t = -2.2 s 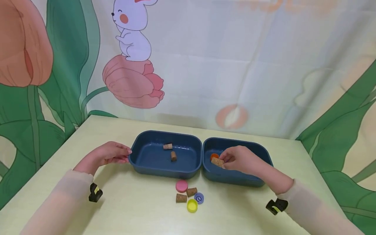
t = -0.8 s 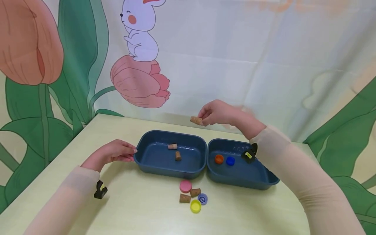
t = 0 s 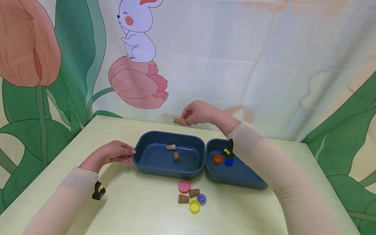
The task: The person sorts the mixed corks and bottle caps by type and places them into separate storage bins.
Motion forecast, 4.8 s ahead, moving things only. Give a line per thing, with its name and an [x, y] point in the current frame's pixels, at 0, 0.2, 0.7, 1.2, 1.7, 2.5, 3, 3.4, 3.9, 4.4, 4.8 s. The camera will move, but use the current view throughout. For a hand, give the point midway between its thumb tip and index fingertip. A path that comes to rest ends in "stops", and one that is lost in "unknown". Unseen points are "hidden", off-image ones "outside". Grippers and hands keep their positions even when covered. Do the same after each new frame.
brown cork: [180, 121] [175, 122] [168, 127] [164, 134] [161, 142] [162, 150] [162, 155] [162, 158] [164, 159] stops
right hand: [180, 122] [176, 122] [169, 126] [166, 132] [164, 139] [164, 146] [164, 149] [163, 151] [165, 151] [165, 151] [165, 144]

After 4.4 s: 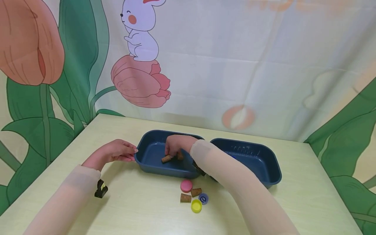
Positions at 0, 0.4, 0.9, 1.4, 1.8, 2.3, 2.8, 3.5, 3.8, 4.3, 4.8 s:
right hand: [167, 150] [167, 143] [177, 131] [202, 144] [214, 157] [213, 173] [210, 185] [204, 191] [203, 191] stops

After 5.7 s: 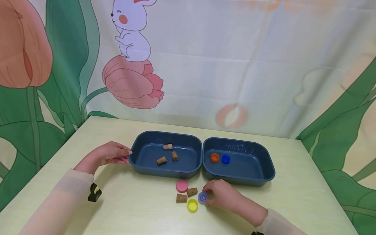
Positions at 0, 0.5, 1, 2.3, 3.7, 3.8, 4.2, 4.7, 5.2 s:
lavender bottle cap: [203, 197] [212, 194] [226, 181] [242, 144] [238, 151] [237, 151] [236, 154] [234, 155] [234, 156]
right hand: [199, 189] [206, 187] [219, 176] [234, 143] [230, 148] [230, 148] [228, 150] stops

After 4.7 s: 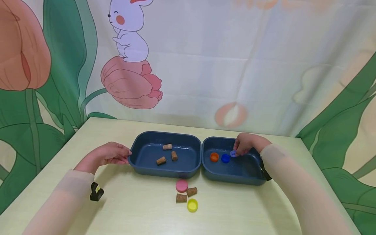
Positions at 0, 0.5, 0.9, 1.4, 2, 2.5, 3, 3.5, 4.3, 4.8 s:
right hand: [225, 150] [226, 151] [227, 152] [227, 153] [229, 147] [235, 137] [238, 130] [234, 135] [224, 155] [217, 168]

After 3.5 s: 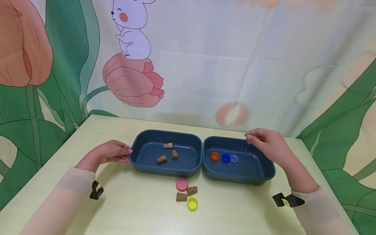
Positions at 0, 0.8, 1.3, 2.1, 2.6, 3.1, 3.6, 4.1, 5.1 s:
right hand: [235, 135] [225, 155] [217, 167] [205, 180] [199, 181] [192, 181] stops

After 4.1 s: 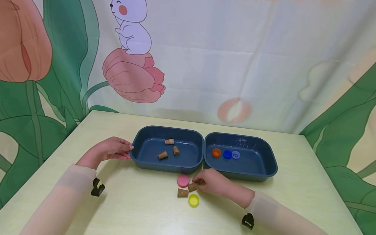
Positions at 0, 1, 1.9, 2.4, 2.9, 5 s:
brown cork: [193, 187] [193, 187] [193, 181] [194, 175] [191, 157] [164, 128]
right hand: [191, 177] [191, 178] [190, 174] [192, 169] [190, 154] [165, 126]

